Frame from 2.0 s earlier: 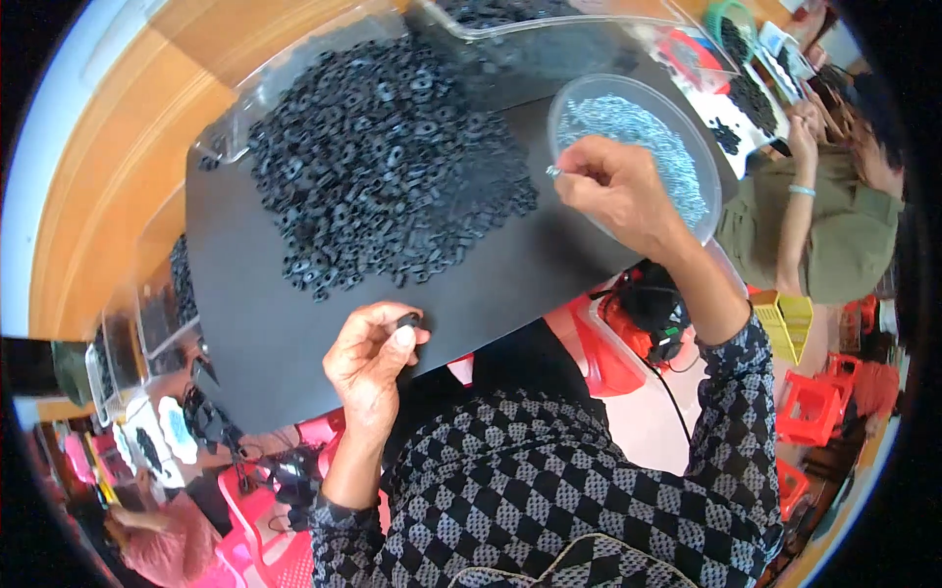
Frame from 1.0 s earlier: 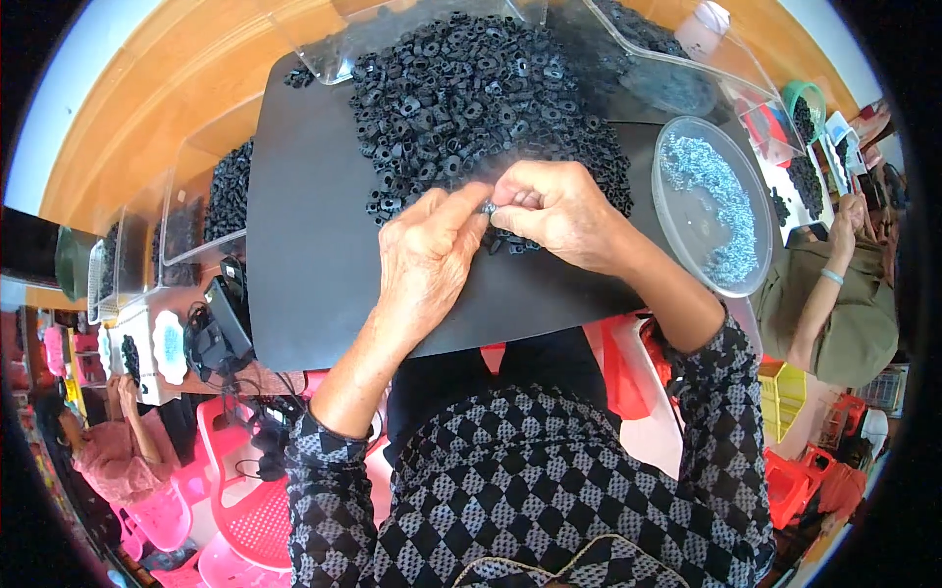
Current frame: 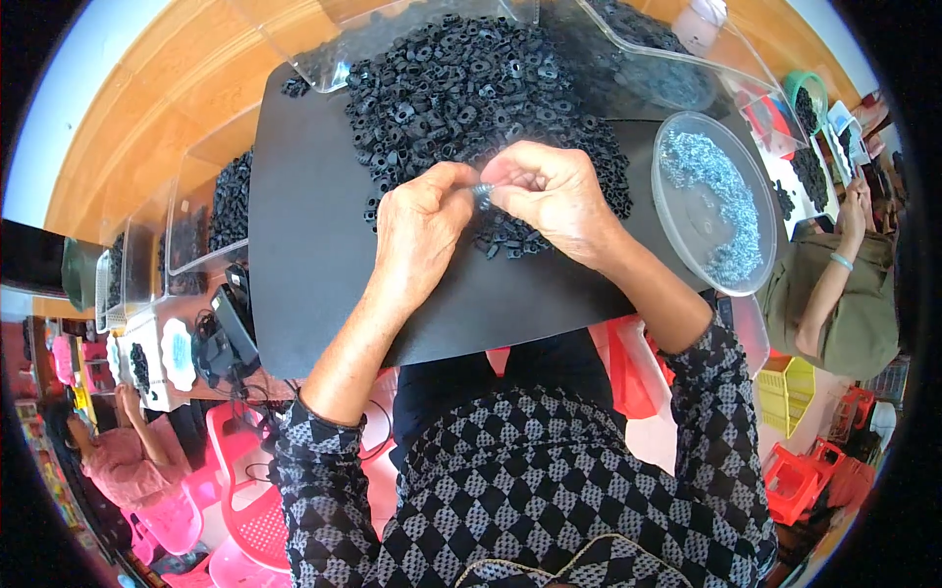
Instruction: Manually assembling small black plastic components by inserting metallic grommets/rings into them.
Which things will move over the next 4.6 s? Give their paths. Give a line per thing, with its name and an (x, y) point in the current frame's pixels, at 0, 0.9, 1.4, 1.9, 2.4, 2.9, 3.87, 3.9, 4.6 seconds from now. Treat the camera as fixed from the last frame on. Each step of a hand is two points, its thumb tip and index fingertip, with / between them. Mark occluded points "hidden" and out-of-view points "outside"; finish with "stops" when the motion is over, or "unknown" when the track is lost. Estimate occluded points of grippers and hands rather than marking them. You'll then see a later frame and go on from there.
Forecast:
black plastic ring housing: hidden hidden hidden (480, 230) hidden hidden (459, 217) (458, 217) (470, 259)
left hand: (466, 194)/(468, 181) (474, 205)/(475, 204) (479, 206)/(473, 202) (479, 209)/(472, 211) (477, 203)/(472, 206) (461, 198)/(455, 185) (454, 199)/(456, 195) (452, 202)/(456, 198) (460, 253)/(462, 244)
right hand: (497, 196)/(490, 181) (488, 189)/(485, 187) (486, 197)/(484, 198) (489, 201)/(486, 207) (480, 214)/(475, 202) (478, 196)/(474, 178) (512, 189)/(513, 180) (511, 191)/(510, 181) (487, 250)/(481, 236)

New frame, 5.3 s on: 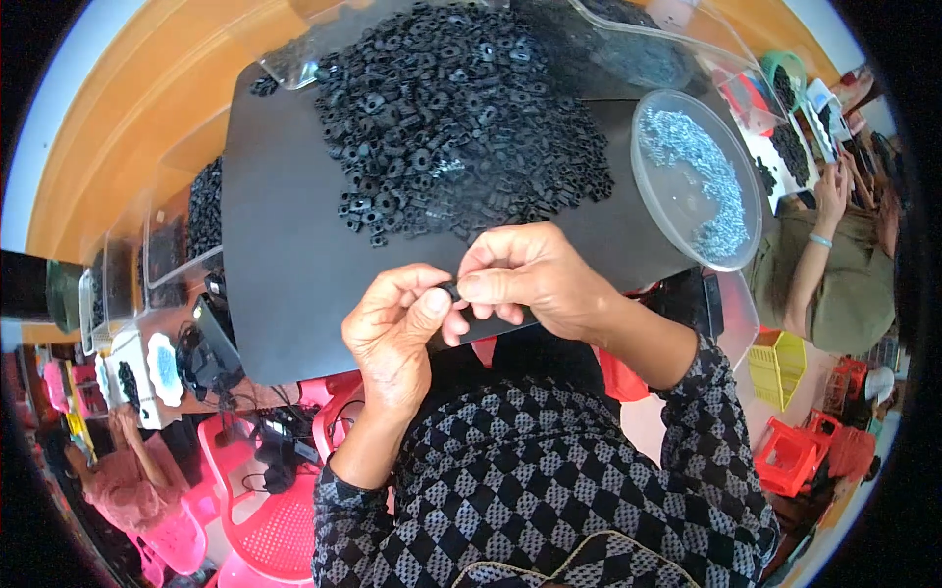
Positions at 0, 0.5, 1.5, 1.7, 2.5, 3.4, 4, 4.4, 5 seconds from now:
black plastic ring housing: (449, 291) (472, 311) (455, 290) (446, 271) (442, 279) (454, 285) (456, 289) (461, 297) (462, 303)
small black plastic plunger: hidden hidden hidden hidden (461, 288) (472, 276) (474, 280) (477, 291) (479, 297)
left hand: (440, 291)/(441, 272) (467, 313)/(472, 293) (443, 288)/(457, 277) (442, 269)/(452, 255) (440, 283)/(435, 262) (455, 293)/(453, 269) (459, 296)/(460, 279) (464, 305)/(464, 287) (467, 308)/(461, 292)
right hand: (464, 281)/(467, 289) (486, 320)/(492, 321) (493, 246)/(504, 243) (485, 262)/(484, 254) (468, 304)/(485, 289) (481, 284)/(484, 284) (481, 290)/(480, 284) (491, 296)/(492, 289) (495, 313)/(501, 306)

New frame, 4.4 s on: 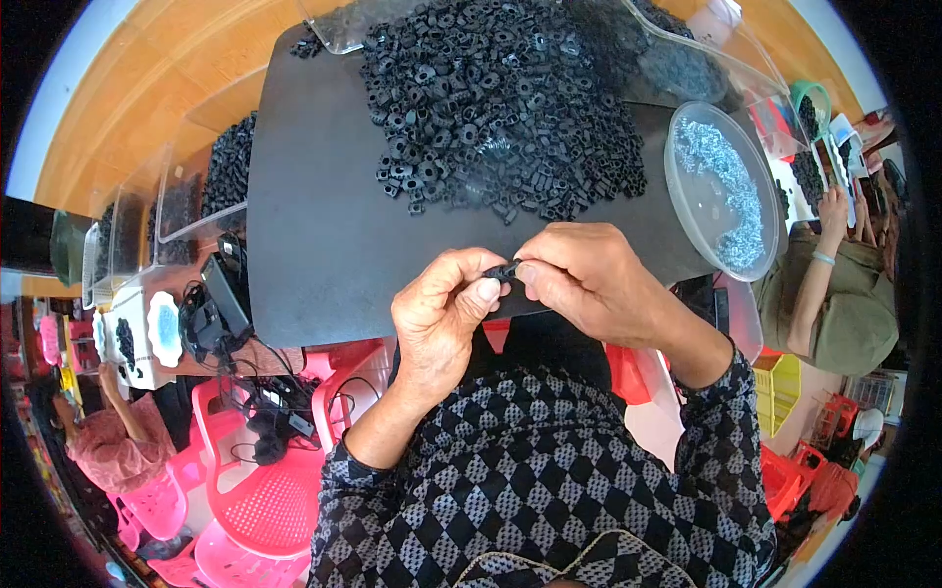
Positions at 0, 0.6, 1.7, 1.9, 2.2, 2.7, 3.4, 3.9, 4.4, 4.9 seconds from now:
black plastic ring housing: (495, 273) (496, 279) (495, 279) (493, 274) (493, 274) (491, 276) (510, 268) (512, 285) (548, 256) hidden
small black plastic plunger: (512, 268) (513, 274) (509, 271) (506, 268) (504, 266) (500, 273) (515, 256) (510, 273) (554, 243) hidden
left hand: (497, 281)/(498, 263) (499, 285)/(495, 267) (493, 281)/(497, 268) (490, 283)/(495, 265) (490, 288)/(493, 266) (496, 282)/(489, 271) (496, 256)/(504, 257) (500, 275)/(510, 274) (502, 276)/(507, 263) (383, 228)/(380, 202)
right hand: (527, 274)/(527, 267) (527, 292)/(534, 286) (519, 290)/(536, 285) (514, 288)/(533, 283) (513, 288)/(531, 282) (510, 297)/(525, 287) (505, 287)/(540, 262) (508, 295)/(544, 280) (547, 259)/(574, 227) (723, 40)/(727, 11)

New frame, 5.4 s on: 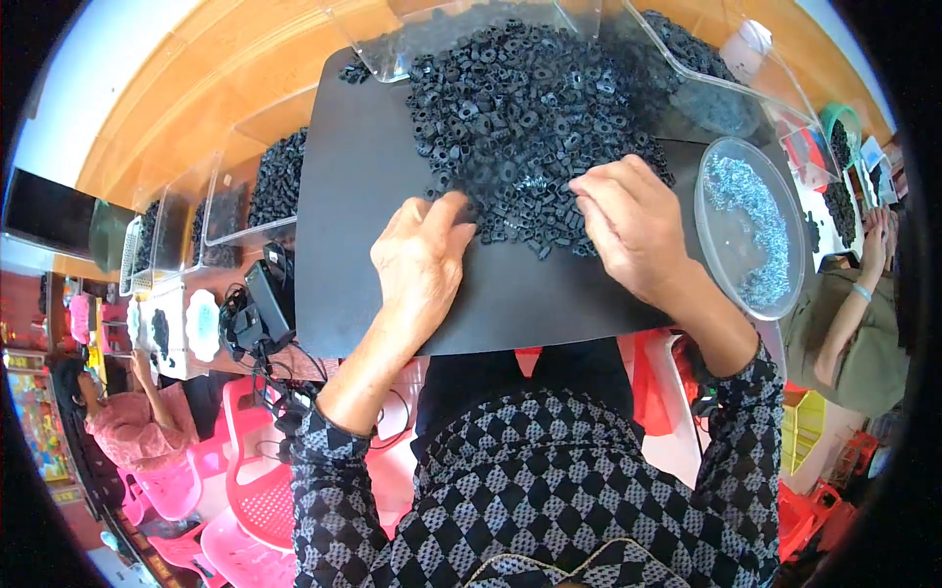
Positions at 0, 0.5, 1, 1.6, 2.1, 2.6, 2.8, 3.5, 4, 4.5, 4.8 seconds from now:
black plastic ring housing: hidden hidden hidden (465, 275) (487, 280) (495, 278) (493, 276) (494, 260) (501, 257) stops
left hand: (462, 230)/(458, 203) (452, 228)/(465, 202) (465, 232)/(472, 208) (472, 282)/(475, 258) (491, 291)/(482, 273) (498, 285)/(492, 271) (497, 285)/(491, 270) (502, 268)/(494, 251) (500, 267)/(495, 247) (504, 263)/(500, 250) (501, 257)/(500, 248)
right hand: (588, 202)/(582, 185) (566, 229)/(560, 213) (555, 236)/(552, 224) (567, 247)/(564, 233) (525, 241)/(527, 226) (530, 229)/(526, 225) (525, 228)/(520, 225) (526, 214)/(533, 208) (516, 254)/(521, 250) (518, 239)/(514, 241) (522, 217)/(520, 212)

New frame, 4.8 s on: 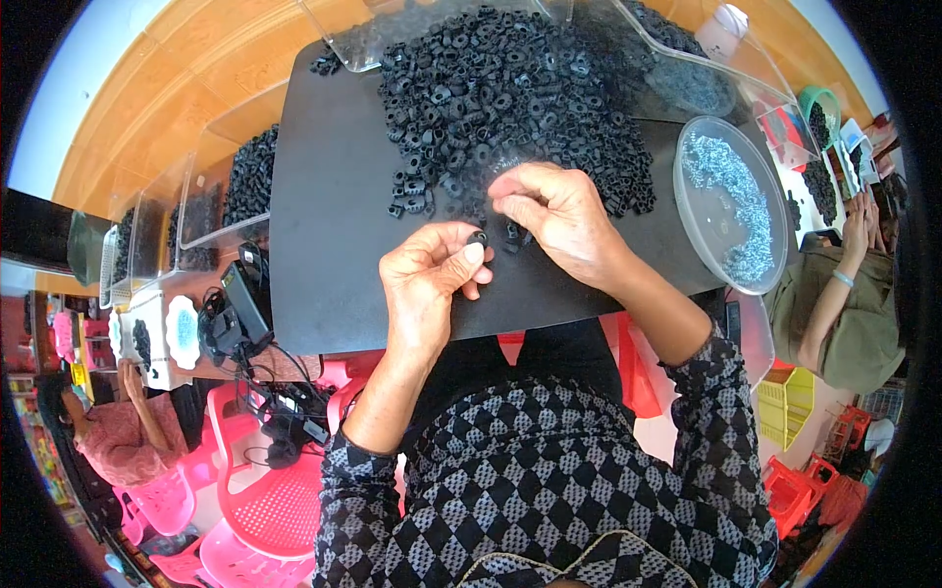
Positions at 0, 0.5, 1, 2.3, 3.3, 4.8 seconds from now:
black plastic ring housing: (477, 240) (470, 252) (459, 263) (472, 252) (494, 278) (498, 284)
small black plastic plunger: hidden hidden hidden (487, 258) (504, 272) (514, 279)
left hand: (480, 243)/(479, 234) (471, 256)/(471, 244) (459, 266)/(459, 253) (478, 258)/(460, 236) (496, 287)/(498, 265) (501, 292)/(499, 278)
right hand: (501, 202)/(498, 196) (520, 238)/(513, 222) (538, 236)/(530, 220) (487, 276)/(503, 271) (513, 276)/(527, 280) (525, 304)/(541, 292)

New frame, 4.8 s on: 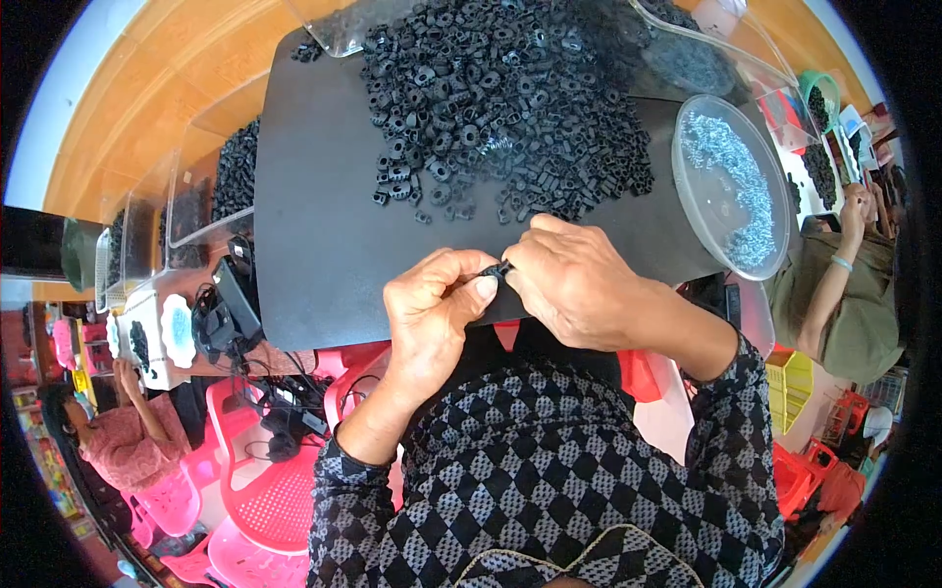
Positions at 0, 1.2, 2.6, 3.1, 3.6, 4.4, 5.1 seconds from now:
left hand: (494, 280)/(491, 266) (487, 264)/(483, 246) (492, 292)/(491, 276) (492, 296)/(491, 281) (483, 288)/(485, 272) (501, 271)/(500, 261) (492, 274)/(498, 274)
right hand: (519, 293)/(536, 279) (506, 283)/(523, 279) (521, 302)/(543, 296) (520, 296)/(531, 294) (511, 297)/(523, 291) (501, 291)/(520, 263) (499, 297)/(521, 281)

